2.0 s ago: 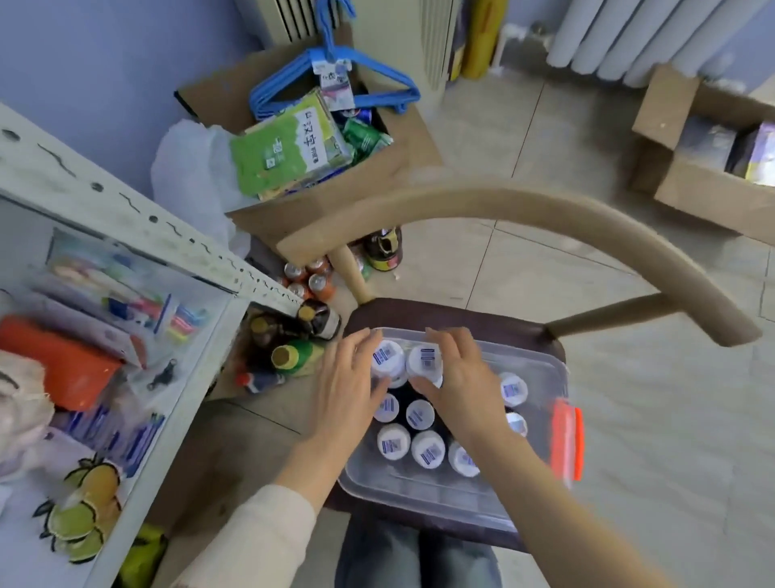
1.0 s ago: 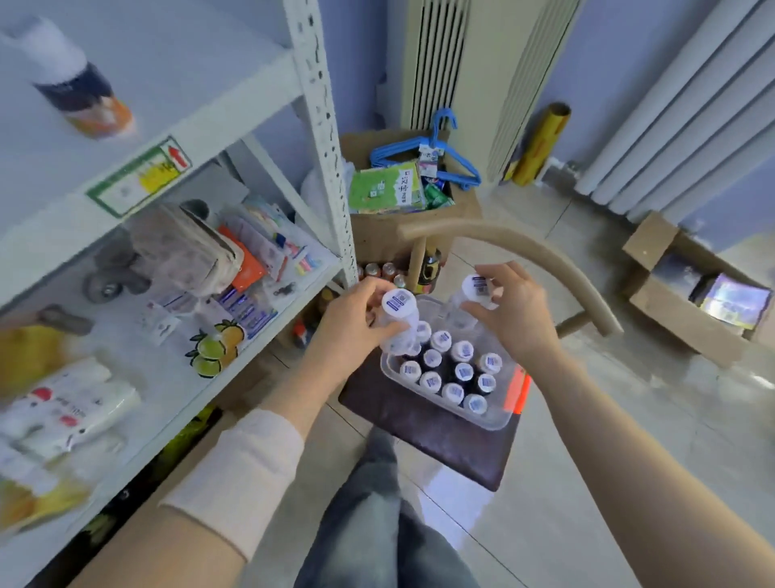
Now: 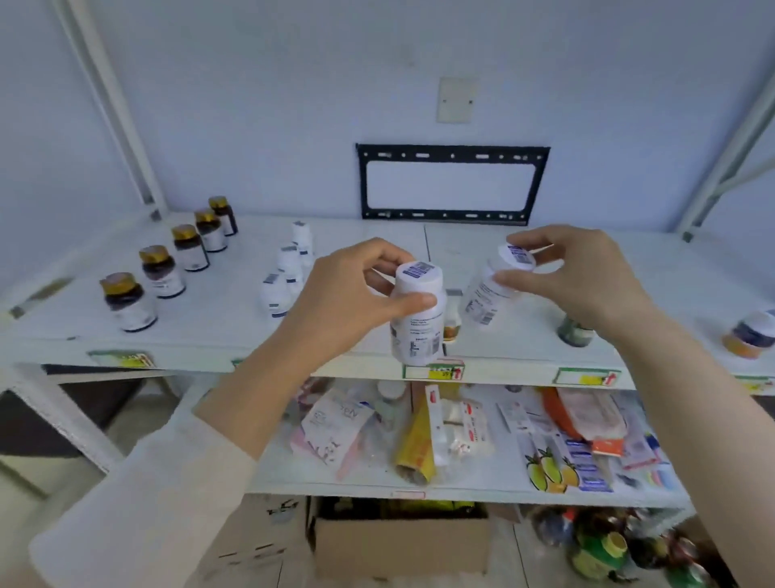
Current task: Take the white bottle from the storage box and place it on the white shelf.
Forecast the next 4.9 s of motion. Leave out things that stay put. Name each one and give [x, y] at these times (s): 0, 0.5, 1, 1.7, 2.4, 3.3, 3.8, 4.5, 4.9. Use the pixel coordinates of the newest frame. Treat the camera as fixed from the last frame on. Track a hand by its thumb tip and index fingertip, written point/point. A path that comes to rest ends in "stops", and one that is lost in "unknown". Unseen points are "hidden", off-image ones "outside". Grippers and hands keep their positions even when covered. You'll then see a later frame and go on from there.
white bottle with blue-and-white label: [418, 313] [304, 180] [288, 170] [312, 202] [316, 202] [321, 212] stops
white bottle with blue-and-white label: [498, 285] [363, 182] [334, 188] [315, 222] stops
left hand: [434, 300]/[421, 266] [314, 170]/[302, 154] [297, 162]/[290, 151] [318, 204]/[318, 195] [320, 207]/[322, 193] [511, 246]/[526, 217] outside outside outside
right hand: [494, 273]/[502, 242] [355, 170]/[359, 150] [324, 177]/[331, 162] [308, 215]/[309, 201] [306, 206]/[307, 199] [556, 276]/[579, 253] outside outside outside

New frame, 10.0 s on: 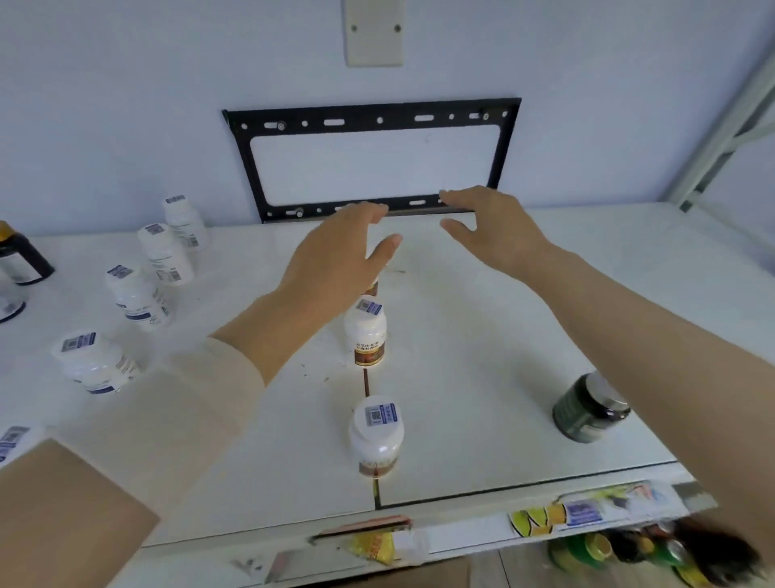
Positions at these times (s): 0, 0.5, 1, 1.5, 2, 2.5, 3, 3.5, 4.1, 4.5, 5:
white bottle with red-and-gold label: outside outside outside outside outside outside outside outside outside [317, 281] [333, 199]
white bottle with red-and-gold label: outside outside outside outside outside outside outside outside [730, 436] [454, 189] [371, 173]
left hand: [398, 231]/[386, 204] outside outside outside outside outside outside outside [513, 582]/[493, 460] [331, 211]/[321, 179] [345, 175]/[334, 155]
right hand: [443, 217]/[440, 189] outside outside outside outside outside outside outside [703, 324]/[695, 273] [443, 130]/[449, 109] [361, 153]/[365, 135]

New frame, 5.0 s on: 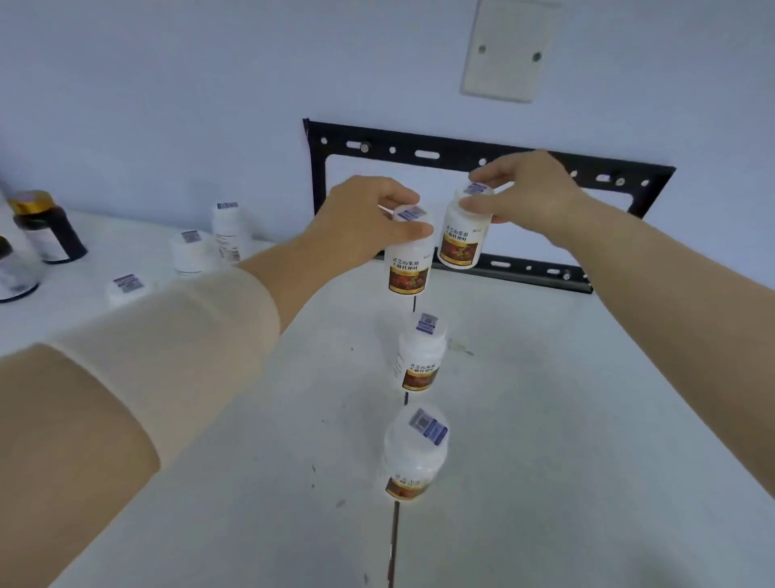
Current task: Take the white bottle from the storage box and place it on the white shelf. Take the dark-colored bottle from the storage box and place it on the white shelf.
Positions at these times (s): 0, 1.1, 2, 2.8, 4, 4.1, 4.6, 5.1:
white bottle with red-and-gold label: [409, 251] [423, 298] stops
white bottle with red-and-gold label: [465, 225] [424, 245] [424, 258] stops
left hand: [432, 223]/[422, 194] [443, 280]/[432, 256] [672, 407]/[630, 305] unknown
right hand: [458, 198]/[465, 176] [423, 248]/[418, 219] outside unknown

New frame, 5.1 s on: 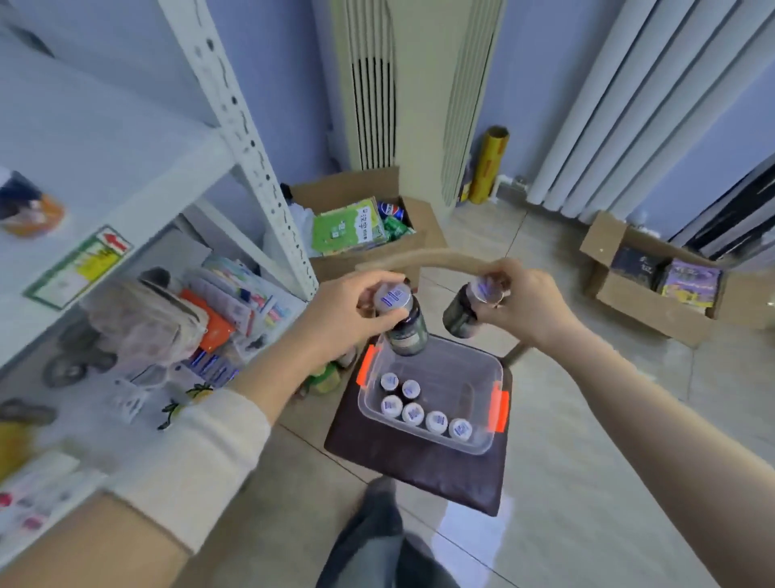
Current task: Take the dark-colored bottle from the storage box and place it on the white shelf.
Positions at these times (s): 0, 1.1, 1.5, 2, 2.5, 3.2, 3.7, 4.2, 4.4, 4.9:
dark green bottle with silver cap: [401, 319] hidden outside outside outside outside stops
dark green bottle with silver cap: [471, 307] hidden outside outside outside outside stops
right hand: [474, 301]/[480, 271] outside outside outside outside outside [124, 214]/[163, 153] [531, 352]/[544, 321] [501, 382]/[513, 360] [418, 394]/[427, 376]

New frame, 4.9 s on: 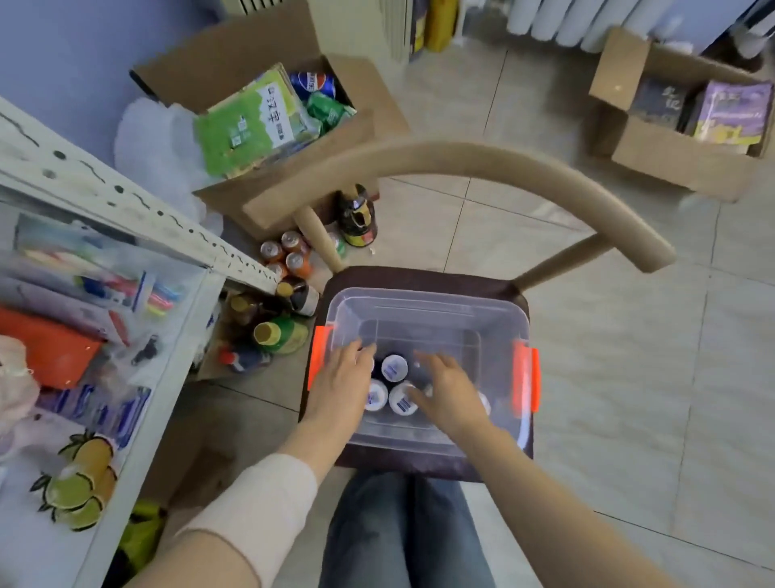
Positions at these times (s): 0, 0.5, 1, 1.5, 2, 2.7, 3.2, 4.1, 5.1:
dark green bottle with silver cap: [394, 367] [394, 366] [450, 329] hidden hidden hidden hidden hidden hidden
left hand: [355, 369]/[369, 330] [347, 405]/[356, 381] [370, 357]/[370, 311] unknown
right hand: [407, 387]/[415, 350] [388, 374]/[392, 348] [449, 334]/[459, 301] unknown

